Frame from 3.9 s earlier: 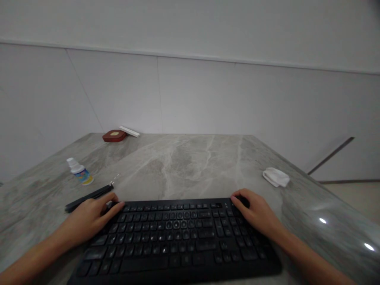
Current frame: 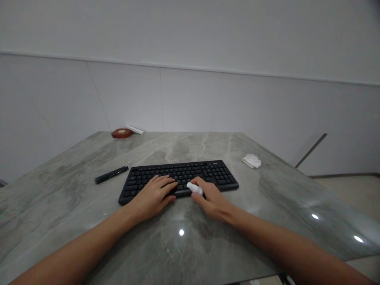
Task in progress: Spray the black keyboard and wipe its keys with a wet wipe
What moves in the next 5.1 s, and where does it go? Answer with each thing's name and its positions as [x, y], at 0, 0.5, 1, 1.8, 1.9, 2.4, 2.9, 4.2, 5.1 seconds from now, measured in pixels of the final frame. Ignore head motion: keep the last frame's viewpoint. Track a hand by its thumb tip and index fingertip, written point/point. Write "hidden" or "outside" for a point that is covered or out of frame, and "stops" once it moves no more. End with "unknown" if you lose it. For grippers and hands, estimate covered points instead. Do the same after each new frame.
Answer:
small spray bottle: [197, 190] [204, 200] [208, 188] [214, 177] [217, 173] [223, 180] [220, 186] [250, 167] [231, 176]
left hand: [174, 197]/[179, 185] [184, 234]/[195, 224] [183, 232]/[194, 229] [180, 231]/[191, 230] [180, 231]/[192, 229] [181, 231]/[190, 231] [180, 231]/[188, 233] stops
right hand: [191, 193]/[189, 189] [195, 192]/[191, 173] [203, 188]/[197, 169] [206, 175]/[207, 167] [207, 170]/[207, 167] [222, 159]/[218, 181] [212, 166]/[217, 185] [238, 155]/[247, 164] [220, 161]/[227, 175]

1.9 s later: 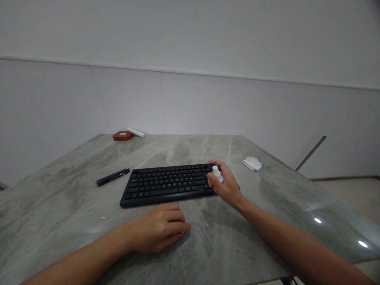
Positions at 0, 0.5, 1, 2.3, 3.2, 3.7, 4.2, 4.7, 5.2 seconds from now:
small spray bottle: [218, 176] [224, 183] [221, 188] [251, 170] [232, 178] [227, 184] [221, 188] [219, 193] [197, 174]
right hand: [209, 173]/[208, 170] [223, 162]/[220, 184] [213, 169]/[218, 187] [239, 158]/[248, 167] [221, 163]/[228, 178] [218, 165]/[223, 180] [214, 168]/[219, 187] [211, 173]/[217, 189] [184, 158]/[190, 171]

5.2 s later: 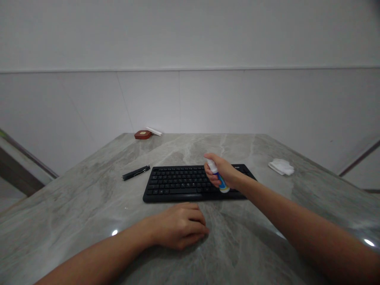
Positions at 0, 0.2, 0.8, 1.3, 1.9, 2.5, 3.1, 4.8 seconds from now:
small spray bottle: [218, 176] [205, 180] [202, 183] [227, 185] [258, 187] [236, 195] [218, 202] [133, 162]
left hand: [203, 238]/[210, 239] [202, 235]/[210, 236] [202, 233]/[209, 233] [202, 233]/[209, 234] [203, 231]/[211, 234] [203, 230]/[212, 236] [217, 223]/[207, 201] [125, 150]/[118, 142]
right hand: [203, 158]/[211, 173] [190, 161]/[197, 172] [187, 164]/[195, 175] [213, 164]/[222, 180] [243, 166]/[252, 184] unknown

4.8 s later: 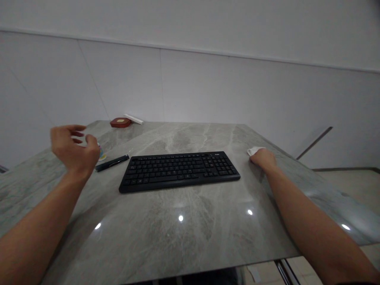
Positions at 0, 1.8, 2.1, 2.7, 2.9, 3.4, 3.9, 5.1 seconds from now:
black keyboard: [179, 169] [179, 164] [181, 171] [185, 177] [185, 177] [188, 175] stops
white wet wipe: [254, 150] [234, 142] [236, 147] [225, 147] [210, 152] [181, 192] [170, 190] [186, 211]
right hand: [252, 156]/[255, 155] [237, 143]/[231, 152] [232, 146]/[231, 157] [229, 142]/[228, 152] [217, 151]/[217, 162] [189, 196]/[184, 187] [184, 217]/[176, 192] [180, 233]/[168, 201]

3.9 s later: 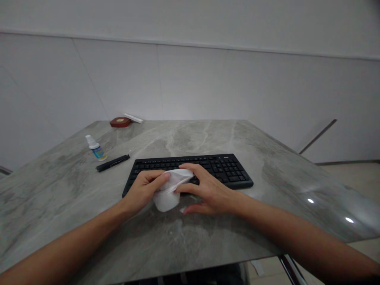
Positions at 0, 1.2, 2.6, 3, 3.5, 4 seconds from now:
white wet wipe: [170, 188] [186, 209] [161, 221] [169, 218] [174, 210] [179, 186]
left hand: [170, 175]/[169, 189] [184, 209]/[198, 201] [181, 207]/[194, 196] [182, 200]/[189, 190] [177, 195]/[188, 186] [163, 173]/[160, 188]
right hand: [186, 214]/[177, 191] [182, 231]/[169, 199] [189, 257]/[183, 246] [191, 254]/[184, 245] [188, 244]/[173, 229] [189, 191]/[180, 192]

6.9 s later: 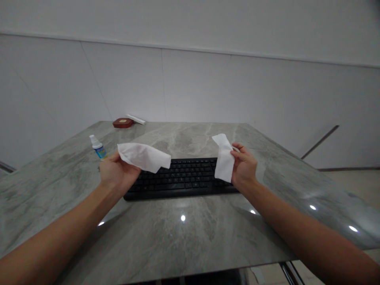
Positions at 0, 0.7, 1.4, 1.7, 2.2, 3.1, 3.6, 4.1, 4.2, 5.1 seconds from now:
white wet wipe: [144, 157] [180, 190] [186, 199] [181, 196] [184, 192] [185, 188] [183, 189] [190, 196] [190, 191] [193, 201]
right hand: [231, 154]/[234, 146] [195, 192]/[193, 178] [201, 182]/[202, 177] [194, 192]/[193, 187] [194, 187]/[192, 177] [199, 178]/[200, 159] [203, 180]/[199, 164] [202, 174]/[200, 172] [202, 173]/[202, 172] [205, 190]/[204, 198]

